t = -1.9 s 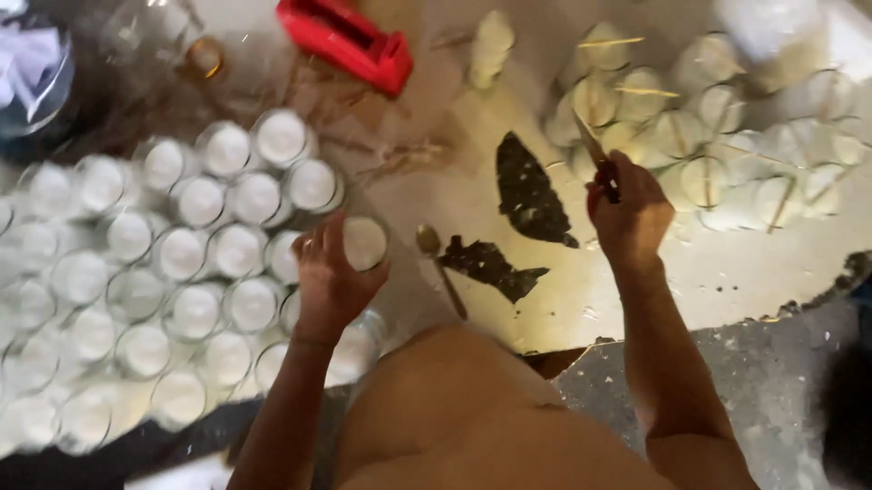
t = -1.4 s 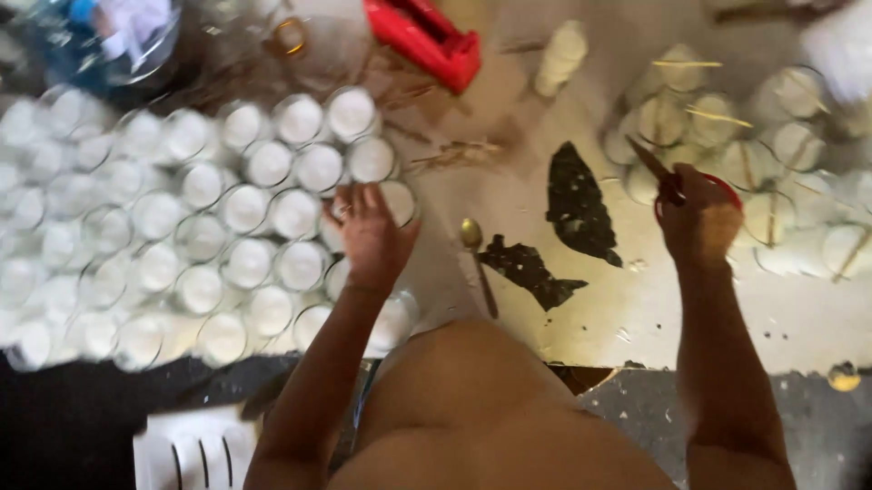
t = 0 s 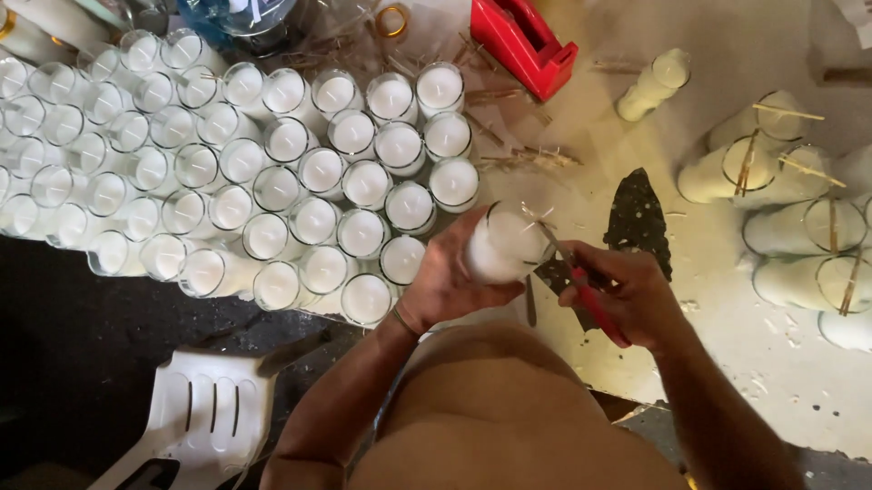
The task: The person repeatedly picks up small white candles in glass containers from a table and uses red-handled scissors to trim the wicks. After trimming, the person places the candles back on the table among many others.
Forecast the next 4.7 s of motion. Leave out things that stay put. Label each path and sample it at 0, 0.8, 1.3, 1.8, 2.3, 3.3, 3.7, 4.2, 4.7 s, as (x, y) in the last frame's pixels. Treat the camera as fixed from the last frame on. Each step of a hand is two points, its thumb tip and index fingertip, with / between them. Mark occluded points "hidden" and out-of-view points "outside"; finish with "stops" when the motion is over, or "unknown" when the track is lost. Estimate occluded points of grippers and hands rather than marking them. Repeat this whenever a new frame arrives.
red-handled scissors: (583, 286) (684, 204) (720, 163) (666, 199) (596, 243) (615, 321) (606, 301) (605, 288) (743, 146)
white candle in glass: (504, 242) (476, 257) (477, 260) hidden hidden (447, 239) stops
white candle in glass: (729, 169) (729, 169) (703, 178) (634, 210) (481, 246) (541, 239) (550, 244) (538, 251) (508, 280)
left hand: (522, 293)/(499, 213) (490, 284)/(465, 219) (474, 283)/(478, 232) (490, 270)/(472, 213) (511, 285)/(484, 223) (549, 278)/(547, 199) (567, 279)/(554, 206) (548, 295)/(538, 207) (511, 306)/(520, 246)
right hand: (558, 305)/(556, 258) (679, 199)/(689, 184) (727, 174)/(733, 165) (672, 208)/(668, 186) (594, 237)/(603, 224) (598, 345)/(599, 306) (576, 308)/(592, 271) (582, 293)/(591, 260) (737, 153)/(754, 138)

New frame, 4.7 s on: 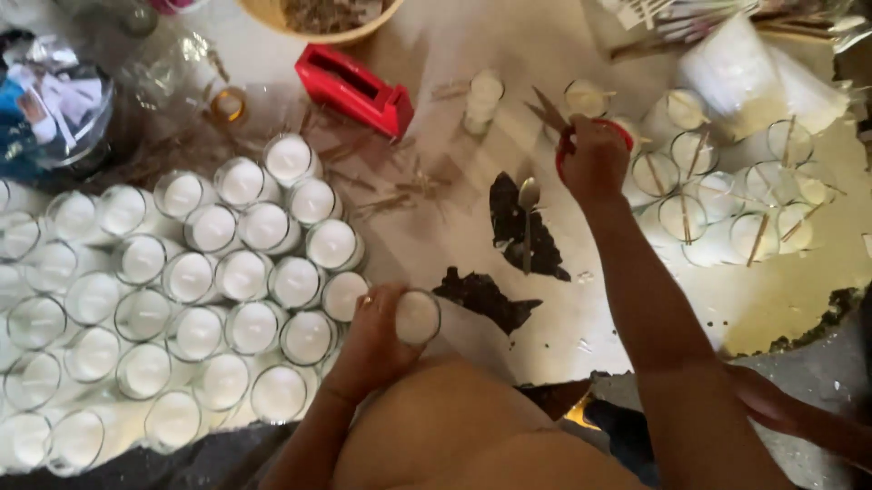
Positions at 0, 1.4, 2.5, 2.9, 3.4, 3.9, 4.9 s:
red-handled scissors: (567, 133) (565, 386) outside outside outside (636, 489) (578, 427)
white candle in glass: (414, 318) hidden (394, 343) stops
white candle in glass: (583, 105) (485, 268) (570, 366) (570, 370) (551, 343) (547, 319) (540, 302)
left hand: (423, 344)/(409, 285) (470, 363)/(446, 277) outside/(611, 394) (575, 473)/(627, 408) (553, 449)/(590, 372) (543, 413)/(558, 337) (523, 367)/(549, 323)
right hand: (565, 140)/(572, 125) (539, 412)/(546, 372) outside outside (581, 480)/(616, 440) outside/(613, 444) (553, 429)/(572, 395)

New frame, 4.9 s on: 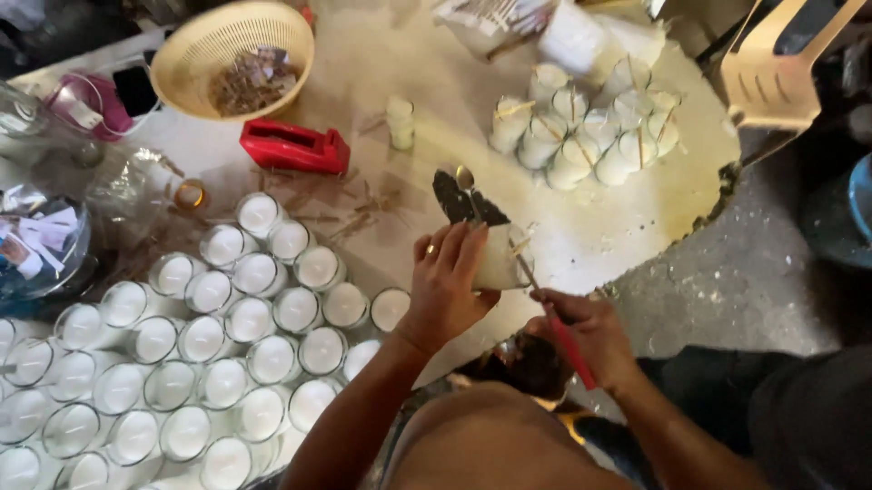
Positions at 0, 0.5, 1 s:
red-handled scissors: (552, 317) (554, 283) (508, 260)
white candle in glass: (501, 257) (452, 240) (435, 249)
left hand: (489, 281)/(487, 227) (471, 274)/(423, 221) (454, 276)/(409, 221)
right hand: (533, 325)/(540, 298) (532, 306)/(538, 262) (500, 301)/(497, 252)

